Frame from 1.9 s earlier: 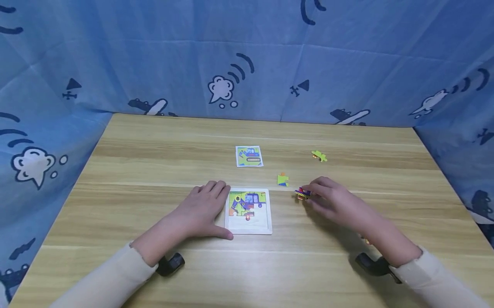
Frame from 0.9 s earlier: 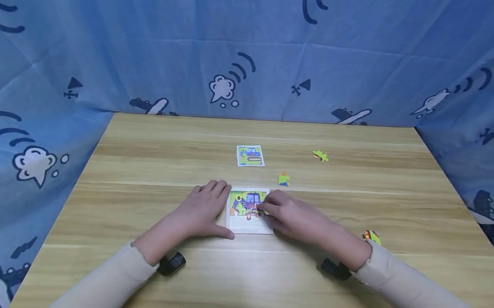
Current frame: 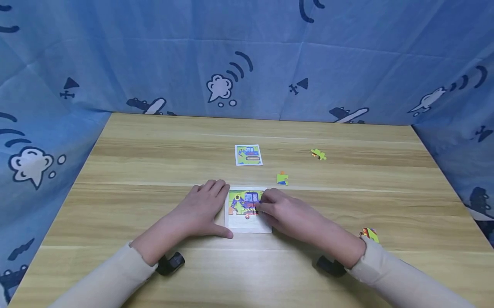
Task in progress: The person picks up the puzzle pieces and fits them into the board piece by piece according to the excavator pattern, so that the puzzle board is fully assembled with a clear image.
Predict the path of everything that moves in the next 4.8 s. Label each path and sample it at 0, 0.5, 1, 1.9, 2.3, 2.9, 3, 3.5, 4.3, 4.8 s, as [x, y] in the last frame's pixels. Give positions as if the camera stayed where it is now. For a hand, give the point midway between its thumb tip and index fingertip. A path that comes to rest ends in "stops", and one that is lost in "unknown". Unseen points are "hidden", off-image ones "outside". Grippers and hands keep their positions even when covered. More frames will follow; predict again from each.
green puzzle piece with blue corner: [283, 178] [283, 178] [282, 179] [264, 189] [239, 217] [234, 221] stops
right hand: [267, 211] [267, 213] [291, 181] [275, 193] [252, 219] [246, 224] [246, 224] [245, 225] [300, 171] [325, 159]

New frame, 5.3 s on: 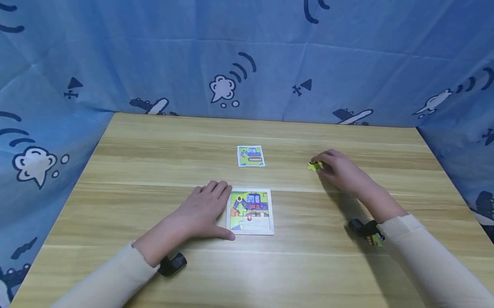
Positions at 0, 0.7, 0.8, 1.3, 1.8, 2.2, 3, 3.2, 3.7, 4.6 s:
green puzzle piece with tabs: [315, 166] [311, 167] [311, 167] [302, 174] [264, 205] [251, 220] [248, 221] [247, 222] [249, 223] [250, 223]
right hand: [324, 167] [323, 169] [323, 169] [313, 178] [277, 209] [263, 225] [259, 226] [260, 226] [266, 230] [373, 239]

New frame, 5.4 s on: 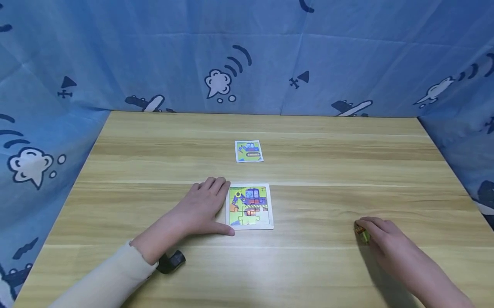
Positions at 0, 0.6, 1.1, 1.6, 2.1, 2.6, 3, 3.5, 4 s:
green puzzle piece with orange track: [363, 234] [354, 232] [341, 227] [291, 219] [265, 218] [261, 216] [259, 217] [259, 202] [259, 202]
white-framed excavator puzzle board: [249, 206] [249, 206] [249, 206] [249, 206] [249, 206] [249, 206] [249, 206] [249, 200] [249, 184]
left hand: [242, 207] [242, 207] [242, 207] [242, 208] [242, 207] [242, 207] [242, 207] [242, 200] [243, 185]
right hand: [371, 233] [363, 233] [348, 229] [305, 221] [278, 221] [272, 219] [271, 221] [272, 203] [271, 188]

